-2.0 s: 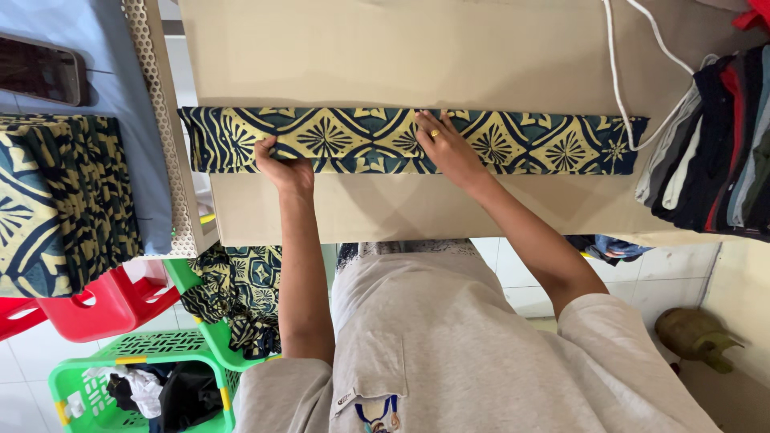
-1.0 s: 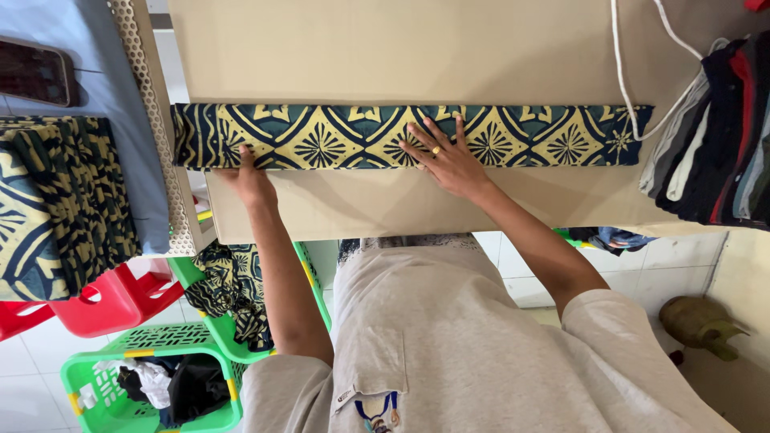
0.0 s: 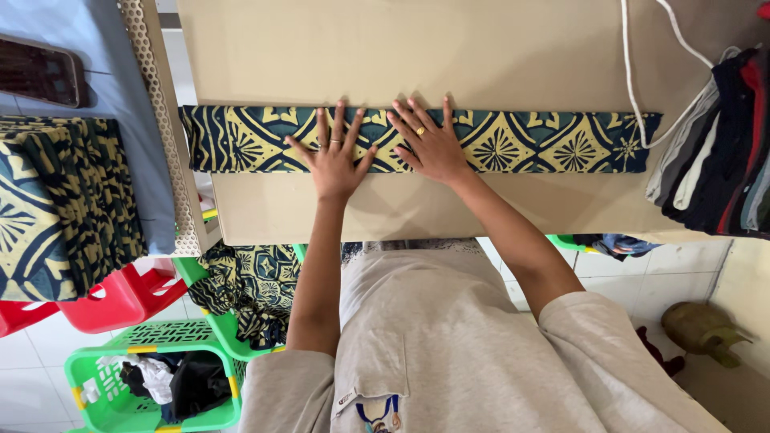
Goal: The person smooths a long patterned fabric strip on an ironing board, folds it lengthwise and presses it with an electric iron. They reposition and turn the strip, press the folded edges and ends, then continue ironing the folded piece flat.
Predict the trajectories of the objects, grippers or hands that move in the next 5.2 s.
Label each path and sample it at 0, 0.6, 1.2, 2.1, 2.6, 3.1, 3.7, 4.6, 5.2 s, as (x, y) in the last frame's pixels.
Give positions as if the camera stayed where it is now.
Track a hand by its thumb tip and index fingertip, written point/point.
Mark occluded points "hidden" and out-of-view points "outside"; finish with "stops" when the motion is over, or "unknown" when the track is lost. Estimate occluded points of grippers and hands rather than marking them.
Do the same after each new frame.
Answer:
long patterned fabric strip: (419, 141) (419, 141) (419, 141) (416, 145) (415, 142) (401, 138) stops
white and mint electric iron: hidden hidden hidden hidden hidden hidden hidden outside (449, 124)
left hand: (373, 145)/(357, 110) (256, 118)/(219, 102) (362, 137)/(349, 106) (366, 108)/(361, 106) (369, 101)/(364, 87) (370, 127)/(355, 93) (317, 137)/(296, 112) (419, 190)/(418, 160) (384, 193)/(388, 177)
right hand: (395, 150)/(391, 114) (393, 150)/(390, 114) (487, 137)/(511, 109) (527, 107)/(536, 103) (531, 105)/(541, 103) (490, 142)/(506, 112) (592, 116)/(636, 103) outside (433, 139)/(448, 112)

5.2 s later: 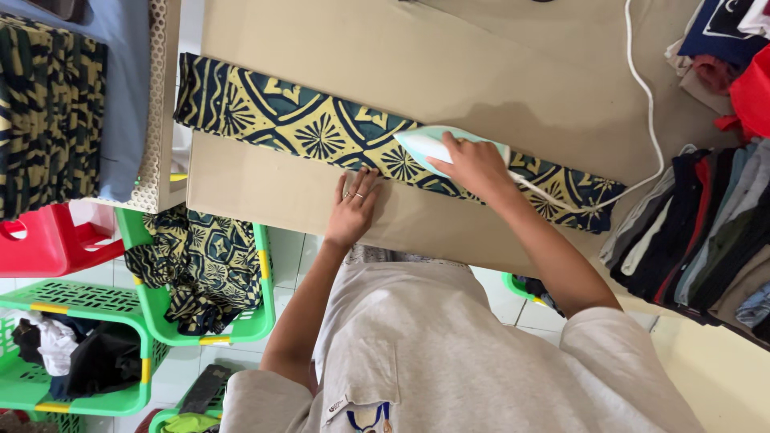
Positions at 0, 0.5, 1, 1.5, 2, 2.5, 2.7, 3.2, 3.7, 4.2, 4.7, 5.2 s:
white and mint electric iron: (448, 150) (382, 120) (432, 178) (443, 160) (471, 167) (503, 181) (510, 187) (536, 197) (554, 209) (573, 214) (585, 219) (490, 166)
left hand: (369, 200)/(377, 186) (362, 194)/(370, 189) (391, 141)/(392, 110) (392, 144)/(392, 113) (432, 157)/(442, 128) (430, 158)/(441, 130) (428, 158)/(439, 130) (423, 157)/(435, 129) (423, 158)/(433, 130) (462, 176)/(477, 152) (448, 179)/(464, 153) (381, 177)/(388, 150)
right hand: (430, 160)/(449, 139) (360, 117)/(378, 90) (422, 171)/(450, 163) (439, 144)/(466, 145) (471, 151)/(495, 159) (508, 164)/(530, 177) (517, 169)/(537, 184) (546, 180)/(562, 198) (567, 193)/(580, 213) (590, 198)/(604, 218) (593, 198)/(604, 214) (476, 154)/(498, 144)

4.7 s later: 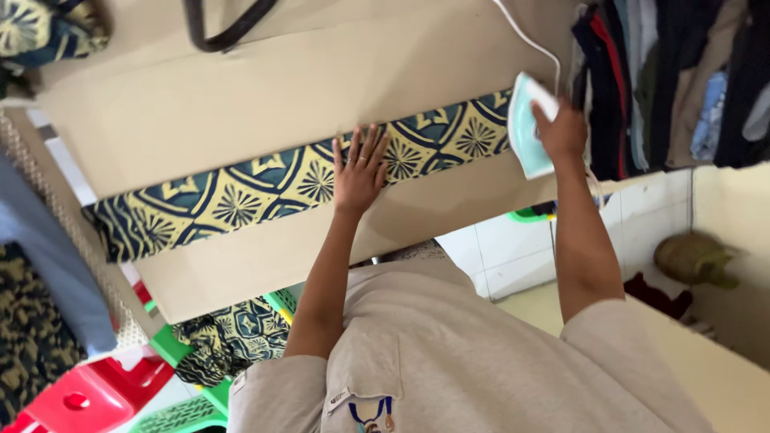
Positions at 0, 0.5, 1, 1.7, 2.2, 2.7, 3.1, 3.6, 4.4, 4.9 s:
white and mint electric iron: (533, 125) (409, 133) (302, 159) (371, 149) (288, 163) (234, 191) (195, 172) (173, 209) (201, 205) (199, 206)
left hand: (384, 164)/(384, 134) (325, 197)/(316, 171) (285, 220)/(274, 205) (255, 183)/(230, 163) (218, 207)/(187, 199) (184, 245)/(162, 244) (194, 233)/(170, 243) (147, 269)/(126, 264) (80, 190)/(88, 186) (101, 183)/(79, 188)
right hand: (528, 103)/(549, 111) (390, 131)/(405, 109) (286, 174)/(286, 146) (354, 159)/(360, 130) (273, 179)/(271, 148) (222, 212)/(217, 184) (175, 183)/(177, 153) (166, 230)/(152, 201) (195, 232)/(193, 205) (193, 232)/(192, 204)

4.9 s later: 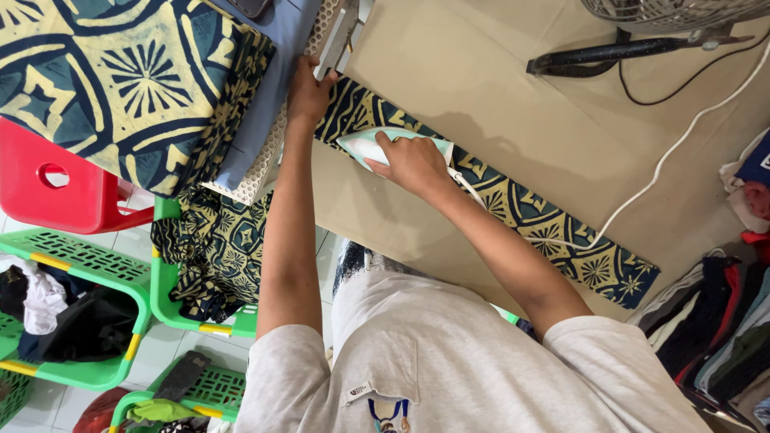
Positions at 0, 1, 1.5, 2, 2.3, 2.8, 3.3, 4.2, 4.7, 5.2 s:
white and mint electric iron: (393, 150) (367, 125) (424, 167) (520, 141) (560, 129) (569, 129) (569, 129) (502, 107) (377, 129) (376, 134)
left hand: (337, 63)/(317, 50) (288, 149)/(279, 129) (356, 127)/(344, 99) (387, 178)/(347, 163) (429, 185)/(398, 179) (423, 173)/(404, 182) (430, 183)/(425, 188) (419, 202)/(422, 185) (435, 216)/(440, 193) (421, 220)/(430, 209)
right hand: (369, 162)/(385, 142) (342, 124)/(355, 95) (404, 165)/(420, 142) (508, 131)/(531, 114) (544, 118)/(571, 99) (485, 160)/(500, 142) (503, 185)/(512, 184) (478, 133)/(498, 100) (360, 158)/(371, 127) (353, 153)/(372, 126)

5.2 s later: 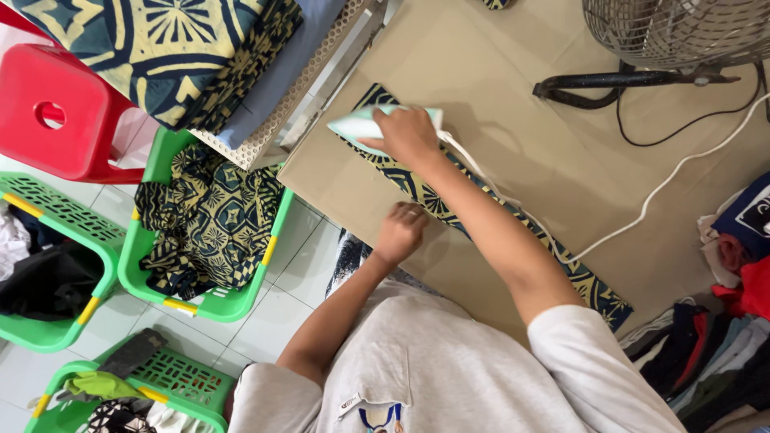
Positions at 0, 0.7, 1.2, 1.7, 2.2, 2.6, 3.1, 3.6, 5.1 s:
white and mint electric iron: (385, 129) (409, 149) (409, 149) (408, 149) (408, 148) (401, 140) (396, 112) (387, 137) (395, 126)
left hand: (413, 222)/(424, 212) (337, 130)/(334, 126) (330, 128)/(332, 126) (332, 136)/(329, 129) (335, 114)/(342, 106) (362, 73)/(360, 72) (339, 71)/(342, 60) (319, 101)/(319, 87) (348, 135)/(333, 113)
right hand: (361, 142)/(383, 120) (386, 171)/(404, 148) (386, 172)/(404, 148) (385, 170)/(403, 146) (384, 169)/(404, 146) (377, 159)/(401, 137) (366, 116)/(395, 98) (361, 138)/(390, 124) (371, 116)/(401, 115)

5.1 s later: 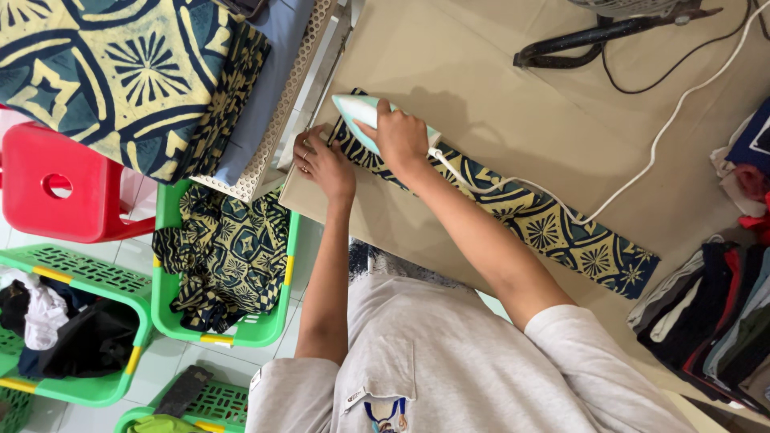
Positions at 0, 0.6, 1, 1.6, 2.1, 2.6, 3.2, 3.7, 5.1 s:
long patterned fabric strip: (481, 196) (481, 196) (481, 196) (481, 196) (481, 196) (476, 195) (443, 188) (437, 189) (447, 188)
white and mint electric iron: (383, 125) (415, 157) (426, 154) (416, 175) (425, 135) (540, 122) (621, 137) (608, 130) (597, 137)
left hand: (339, 144)/(319, 126) (347, 151)/(351, 123) (366, 134)/(365, 111) (324, 153)/(325, 124) (360, 135)/(342, 106) (332, 111)/(317, 95) (269, 104)/(261, 89) (257, 110)/(245, 96) (279, 104)/(270, 87)
right hand: (357, 121)/(386, 113) (394, 151)/(422, 141) (403, 148)/(432, 143) (393, 182)/(419, 172) (404, 128)/(432, 121) (542, 135)/(565, 128) (620, 157)/(639, 132) (604, 145)/(622, 129) (513, 197)/(534, 171)

